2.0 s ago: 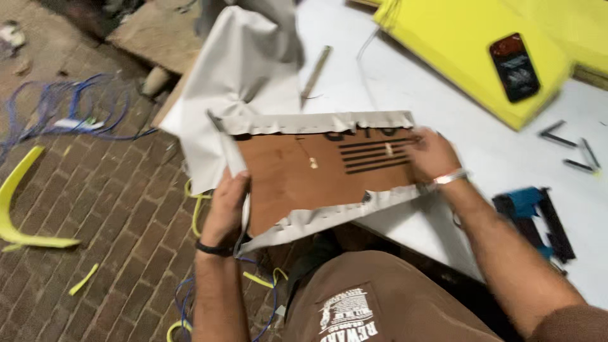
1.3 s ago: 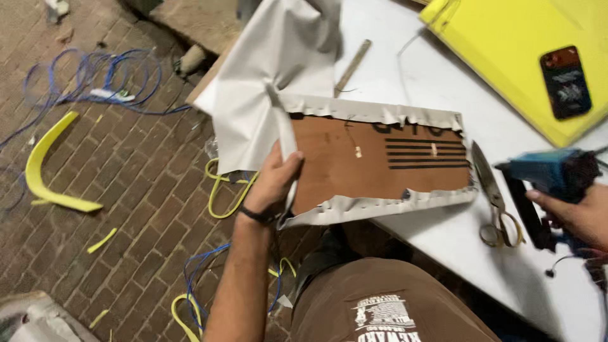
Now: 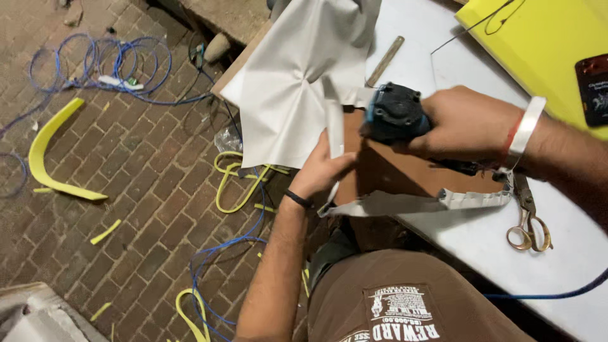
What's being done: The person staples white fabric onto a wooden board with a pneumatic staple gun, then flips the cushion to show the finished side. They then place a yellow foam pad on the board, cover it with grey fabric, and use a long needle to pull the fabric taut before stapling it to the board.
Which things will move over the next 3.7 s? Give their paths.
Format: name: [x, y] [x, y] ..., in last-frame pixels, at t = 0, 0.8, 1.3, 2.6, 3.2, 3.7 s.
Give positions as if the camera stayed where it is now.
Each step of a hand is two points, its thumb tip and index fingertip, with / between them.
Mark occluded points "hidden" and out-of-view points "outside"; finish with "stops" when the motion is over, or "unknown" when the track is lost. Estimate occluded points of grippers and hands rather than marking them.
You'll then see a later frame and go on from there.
white upholstered wooden board: [413, 166] [428, 161] [433, 158] stops
blue pneumatic staple gun: [409, 125] [457, 164] stops
smartphone in dark case: [595, 90] [595, 90] [582, 85] [416, 136] [382, 145] [392, 136]
left hand: [352, 155]/[345, 125] [348, 169]/[335, 148] [391, 173]/[386, 158] [325, 173]/[325, 164] [304, 174]/[307, 166] [310, 177]/[312, 168]
right hand: [407, 151]/[428, 140] [553, 128]/[575, 116] [588, 84]/[577, 76] [422, 158]/[413, 127] [381, 181]/[386, 131] [395, 172]/[385, 133]

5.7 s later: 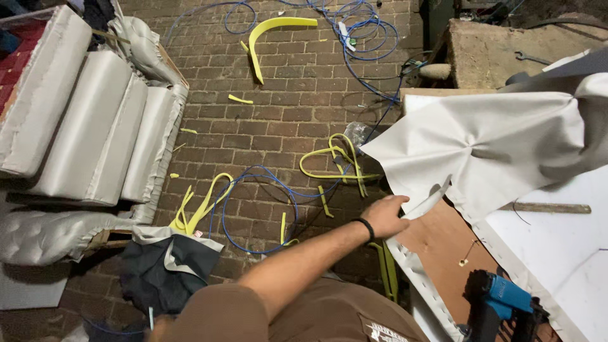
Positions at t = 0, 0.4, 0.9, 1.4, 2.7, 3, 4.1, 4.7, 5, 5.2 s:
white upholstered wooden board: [480, 290] [448, 280] [412, 279] outside outside outside outside outside outside outside
blue pneumatic staple gun: [503, 309] [503, 309] [503, 309] [503, 309] [503, 309] [503, 309] [443, 245] [432, 239] [433, 242] [421, 246]
left hand: [408, 222]/[405, 199] [396, 247]/[390, 243] [386, 229]/[391, 224] [389, 236]/[399, 231] [400, 245]/[416, 251] [406, 246]/[413, 249] [429, 239]/[432, 242] [424, 232]/[433, 239] [402, 267]/[409, 256] [406, 267]/[412, 250]
right hand: [564, 307]/[581, 313] [442, 239]/[459, 224] [397, 231]/[409, 219] [386, 235]/[397, 236] [412, 248]/[412, 251] [411, 245]/[413, 250] [450, 271]/[462, 275] [444, 264]/[456, 268] [437, 268]/[450, 270] [428, 271]/[440, 270]

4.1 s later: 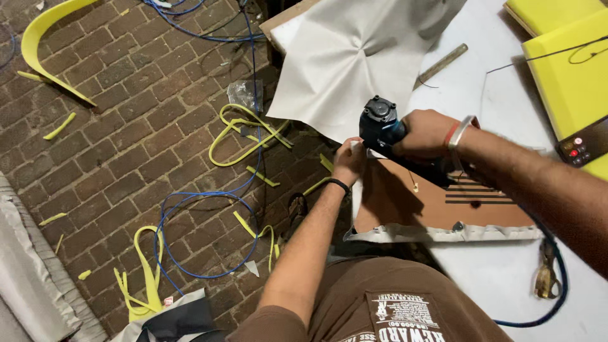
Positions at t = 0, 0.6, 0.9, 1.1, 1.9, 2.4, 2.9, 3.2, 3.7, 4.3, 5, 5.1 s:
white upholstered wooden board: [447, 195] [447, 195] [447, 196] [450, 196] [443, 198] [438, 195] [438, 189] [438, 189] [438, 189] [457, 188] [452, 194] [452, 195]
blue pneumatic staple gun: [399, 138] [381, 139] [383, 141] [375, 151] [440, 178] [475, 214] [473, 220] stops
left hand: [363, 138]/[365, 139] [356, 136]/[365, 136] [358, 177]/[356, 163] [361, 174]/[355, 157] [367, 182]/[350, 151] [421, 188]/[425, 168] [428, 201]/[432, 188] [418, 199]/[419, 184] [385, 193]/[384, 181] [336, 205]/[340, 195] [354, 209]/[362, 205] [349, 209]/[360, 204]
right hand: [400, 152]/[407, 148] [392, 150]/[400, 146] [389, 158]/[398, 152] [385, 165]/[391, 157] [427, 199]/[438, 172] [462, 228]/[476, 215] [551, 194]/[566, 187] [551, 175]/[579, 177] [511, 156]/[532, 149] [393, 203]/[392, 192] [378, 208]/[377, 200] [393, 208]/[394, 199]

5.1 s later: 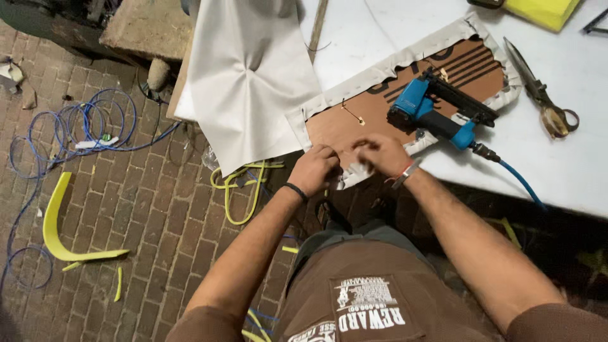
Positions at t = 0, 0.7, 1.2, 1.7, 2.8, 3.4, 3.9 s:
white upholstered wooden board: [404, 97] [404, 104] [403, 122] [400, 125] [400, 124] [390, 126] [390, 109]
blue pneumatic staple gun: [437, 110] [408, 167] [346, 223] [360, 250] [353, 234] [457, 211] [546, 128]
left hand: [331, 179]/[336, 168] [338, 171]/[340, 157] [338, 181]/[341, 171] [342, 199]/[349, 191] [350, 181]/[353, 179] [382, 154]/[383, 151] [410, 139]/[406, 118]
right hand: [364, 149]/[361, 141] [401, 183]/[408, 151] [333, 236]/[342, 240] [341, 255]/[346, 261] [336, 239]/[344, 243] [440, 218]/[474, 198] [529, 145]/[544, 125]

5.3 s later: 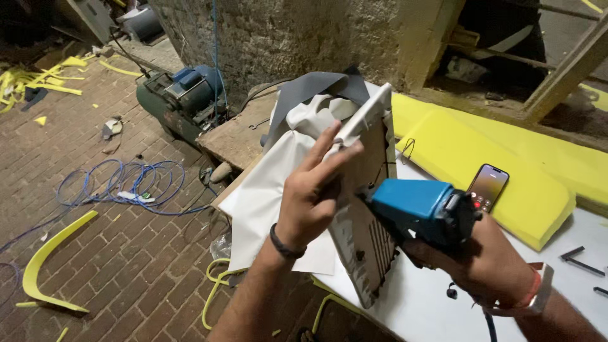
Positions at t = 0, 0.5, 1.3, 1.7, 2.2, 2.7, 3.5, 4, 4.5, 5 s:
white upholstered wooden board: [366, 195] [370, 193] [381, 205] [379, 202] [383, 199] [384, 199] [379, 202] [350, 227] [376, 286] [369, 279]
blue pneumatic staple gun: [427, 219] [419, 227] [444, 204] [451, 201] [439, 212] [472, 173] [453, 188] [473, 265] outside outside
left hand: [341, 188]/[345, 144] [339, 157]/[348, 133] [347, 197]/[358, 135] [361, 189]/[358, 127] [366, 153]/[373, 123] [364, 174]/[374, 128] [358, 182]/[370, 130] [281, 205]/[280, 190] [310, 277]/[306, 255] [413, 335]/[414, 308]
right hand: [411, 249]/[410, 223] [403, 246]/[387, 215] [432, 241]/[430, 209] [432, 232]/[432, 196] [422, 232]/[408, 198] [440, 204]/[443, 176] [430, 214]/[430, 189] [451, 278]/[469, 277] outside outside/[593, 339]

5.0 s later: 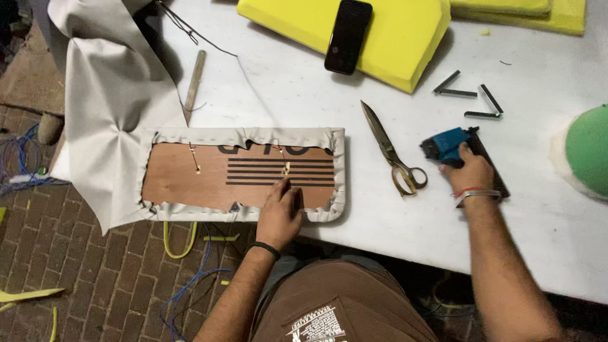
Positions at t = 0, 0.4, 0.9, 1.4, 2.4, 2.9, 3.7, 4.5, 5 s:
white upholstered wooden board: [243, 176] [244, 173] [257, 165] [278, 164] [281, 185] [277, 176] [272, 171] [282, 173] [294, 179]
left hand: [300, 209]/[296, 185] [306, 219]/[298, 182] [215, 183]/[202, 170] [110, 153]/[135, 148] [296, 195]/[277, 155] [318, 181]/[317, 178] [321, 189]/[320, 181] [207, 197]/[201, 195] [212, 214]/[210, 207]
right hand: [441, 168]/[466, 145] [372, 173]/[373, 161] [341, 173]/[345, 155] [410, 166]/[410, 152] [350, 214]/[351, 200] [331, 174]/[329, 168] [334, 163]/[325, 160] [314, 157]/[310, 154] [272, 189]/[268, 178]

